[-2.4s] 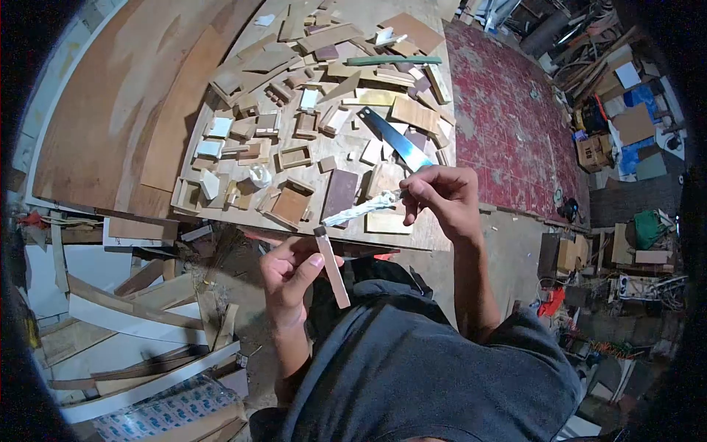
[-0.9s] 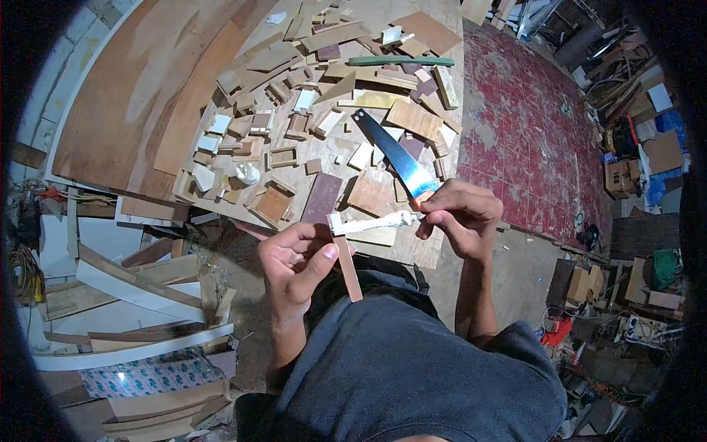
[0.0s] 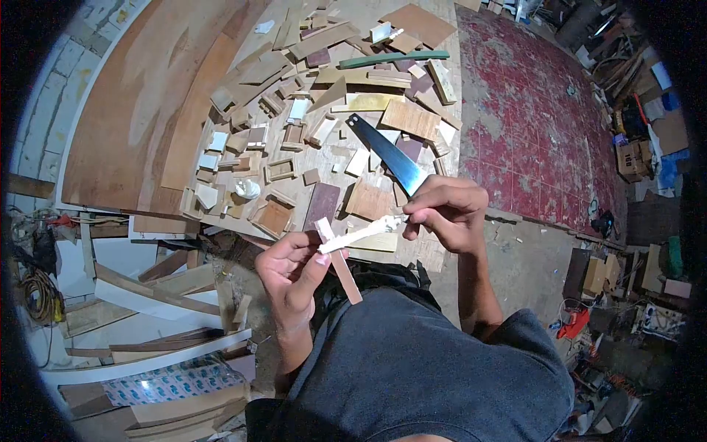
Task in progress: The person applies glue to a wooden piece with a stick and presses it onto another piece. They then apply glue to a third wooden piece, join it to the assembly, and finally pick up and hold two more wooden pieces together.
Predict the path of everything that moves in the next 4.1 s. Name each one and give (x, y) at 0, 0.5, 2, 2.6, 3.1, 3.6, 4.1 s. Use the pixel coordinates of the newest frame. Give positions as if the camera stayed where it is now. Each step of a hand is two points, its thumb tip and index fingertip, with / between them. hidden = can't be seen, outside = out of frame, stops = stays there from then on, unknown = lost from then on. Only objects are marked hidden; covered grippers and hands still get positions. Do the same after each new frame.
narrow wooden strip: (338, 261) (355, 263) (364, 257) (360, 247) (359, 244) (360, 252) (351, 259)
white glue-coated stick: (362, 233) (369, 231) (364, 221) (370, 217) (389, 216) (382, 208) (372, 222)
left hand: (320, 253)/(324, 238) (339, 254)/(340, 236) (348, 246)/(347, 230) (346, 238)/(345, 223) (346, 234)/(348, 221) (344, 241)/(348, 231) (335, 250)/(337, 237)
right hand: (413, 210)/(409, 209) (416, 213)/(413, 212) (412, 215)/(412, 212) (416, 205)/(414, 202) (435, 199)/(433, 197) (431, 195)/(429, 192) (423, 209)/(420, 206)

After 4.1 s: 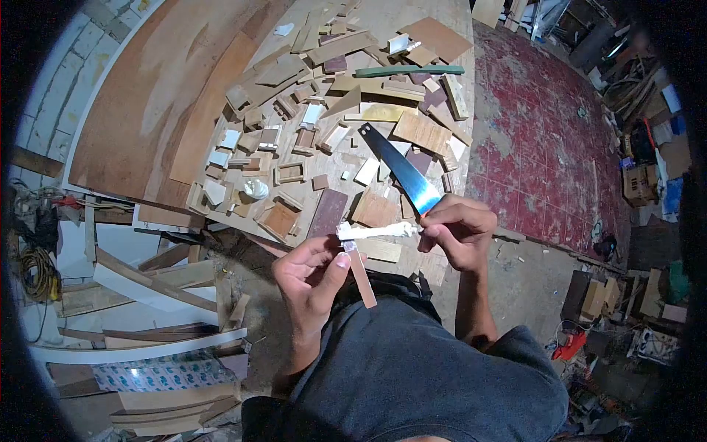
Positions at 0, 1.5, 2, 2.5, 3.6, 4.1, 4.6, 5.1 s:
narrow wooden strip: (357, 265) (385, 270) (385, 259) (377, 252) (377, 257) (370, 261) (355, 260) (356, 260)
white glue-coated stick: (380, 231) (408, 232) (411, 228) (408, 220) (396, 223) (391, 230) (384, 229) (383, 222)
left hand: (342, 255)/(345, 243) (374, 258)/(376, 246) (372, 246)/(375, 235) (365, 240)/(366, 228) (367, 243)/(370, 232) (361, 247)/(364, 238) (342, 247)/(345, 237) (346, 249)/(348, 238)
right hand: (431, 222)/(427, 218) (455, 223)/(455, 221) (457, 218)/(456, 217) (453, 212)/(453, 209) (439, 223)/(440, 211) (438, 227)/(433, 215) (428, 220)/(423, 211) (430, 216)/(426, 205)

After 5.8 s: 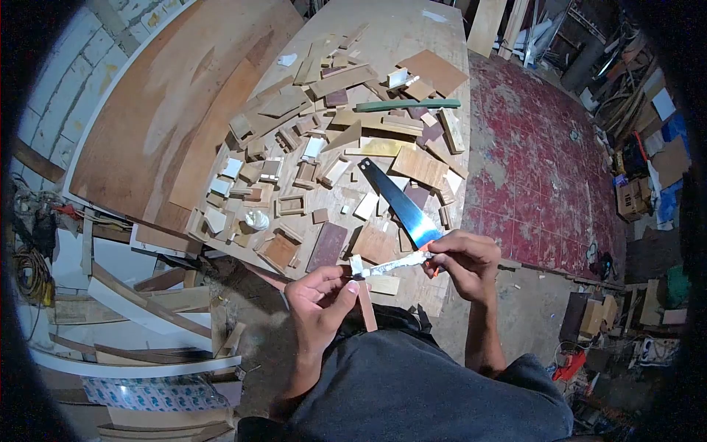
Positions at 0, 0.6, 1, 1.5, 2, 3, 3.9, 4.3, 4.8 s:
narrow wooden strip: (363, 293) (366, 297) (363, 296) (352, 292) (341, 274) (233, 302) (209, 314) (206, 309) (196, 302)
white glue-coated stick: (395, 264) (387, 260) (383, 258) (400, 259) (372, 247) (279, 223) (246, 215) (248, 214) (233, 214)
left hand: (352, 282)/(353, 271) (356, 286)/(357, 277) (351, 285)/(352, 279) (340, 283)/(342, 273) (325, 270)/(331, 257) (233, 310)/(236, 305) (208, 320)/(210, 313) (203, 315)/(207, 309) (193, 308)/(198, 304)
right hand: (431, 256)/(429, 246) (427, 252)/(423, 241) (424, 255)/(421, 245) (436, 255)/(432, 246) (400, 261)/(407, 251) (301, 232)/(302, 225) (249, 215)/(253, 214) (251, 211)/(255, 209) (242, 207)/(249, 209)

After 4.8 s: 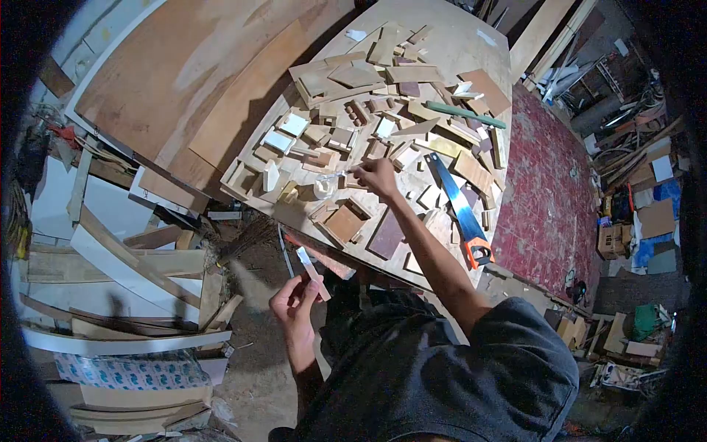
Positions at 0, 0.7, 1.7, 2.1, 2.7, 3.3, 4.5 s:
narrow wooden strip: (313, 273) (450, 264) (484, 254) (488, 259) (480, 272) (478, 283) (469, 289)
white glue-coated stick: (336, 175) (465, 239) (501, 253) (502, 244) (502, 264) (504, 259) (488, 283)
left hand: (313, 282)/(311, 276) (449, 277)/(440, 256) (482, 271)/(474, 247) (485, 276)/(478, 251) (473, 290)/(470, 263) (474, 300)/(466, 275) (463, 308)/(460, 282)
right hand: (354, 170)/(356, 173) (496, 248)/(503, 238) (528, 247)/(535, 243) (527, 247)/(534, 242) (523, 262)/(531, 254) (523, 263)/(531, 259) (512, 279)/(517, 274)

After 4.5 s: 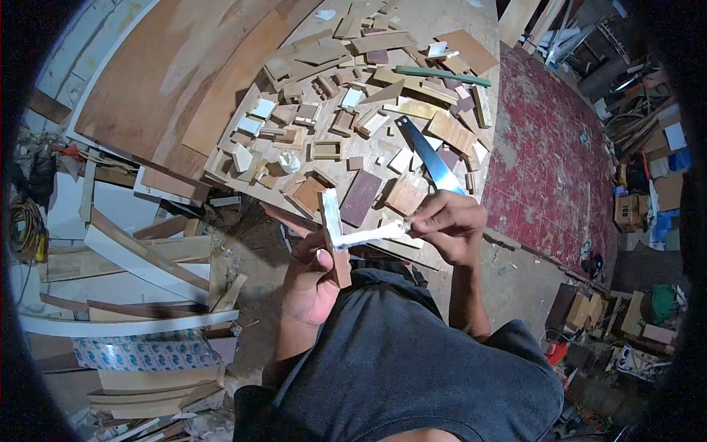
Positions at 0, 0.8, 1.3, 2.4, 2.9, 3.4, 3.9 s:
narrow wooden strip: (335, 238) (328, 235) (328, 246) (329, 246) (325, 246) (326, 250) (336, 257)
white glue-coated stick: (372, 234) (366, 254) (363, 226) (359, 244) (359, 246) (363, 255) (368, 245)
left hand: (318, 257)/(329, 231) (303, 255)/(315, 244) (302, 260)/(324, 249) (311, 265)/(324, 244) (308, 266)/(315, 242) (311, 270)/(313, 243) (326, 279)/(324, 249)
right hand: (413, 232)/(416, 224) (420, 261)/(419, 250) (408, 238)/(410, 228) (397, 237)/(399, 227) (396, 237)/(396, 227) (399, 242)/(401, 234) (405, 241)/(404, 231)

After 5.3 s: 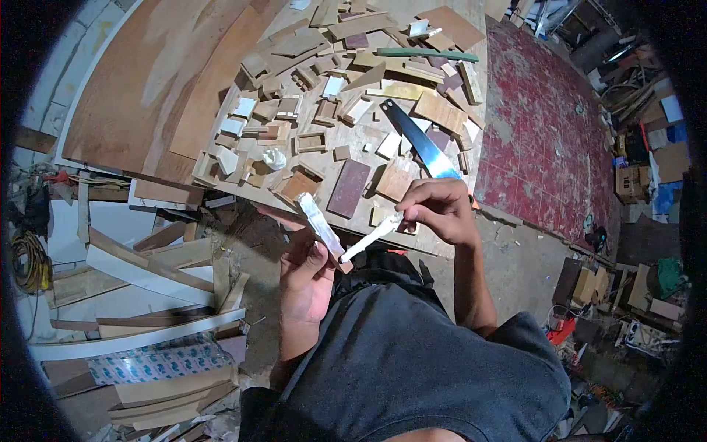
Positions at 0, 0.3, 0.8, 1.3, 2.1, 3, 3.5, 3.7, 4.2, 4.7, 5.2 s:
narrow wooden strip: (324, 232) (235, 232) (196, 255) (188, 254) (187, 238) (195, 252) (215, 254) (216, 256) (216, 256) (214, 241) (215, 234)
white glue-coated stick: (372, 236) (311, 169) (263, 152) (259, 153) (251, 156) (240, 229) (274, 235) (280, 228) (286, 220) (261, 236) (261, 227)
left hand: (313, 248)/(315, 229) (228, 245)/(230, 225) (196, 263)/(189, 255) (190, 258)/(185, 251) (188, 241)/(183, 235) (203, 248)/(189, 240) (227, 253)/(196, 248) (228, 260)/(197, 253) (223, 253)/(198, 249) (225, 238)/(206, 229) (225, 234)/(202, 224)
right hand: (408, 211)/(401, 208) (344, 161)/(339, 157) (266, 150)/(270, 149) (265, 151)/(271, 150) (271, 151)/(273, 155) (273, 246)/(273, 245) (319, 242)/(315, 233) (326, 229)/(321, 230) (330, 231)/(330, 228) (305, 261)/(298, 253) (300, 252)/(298, 249)

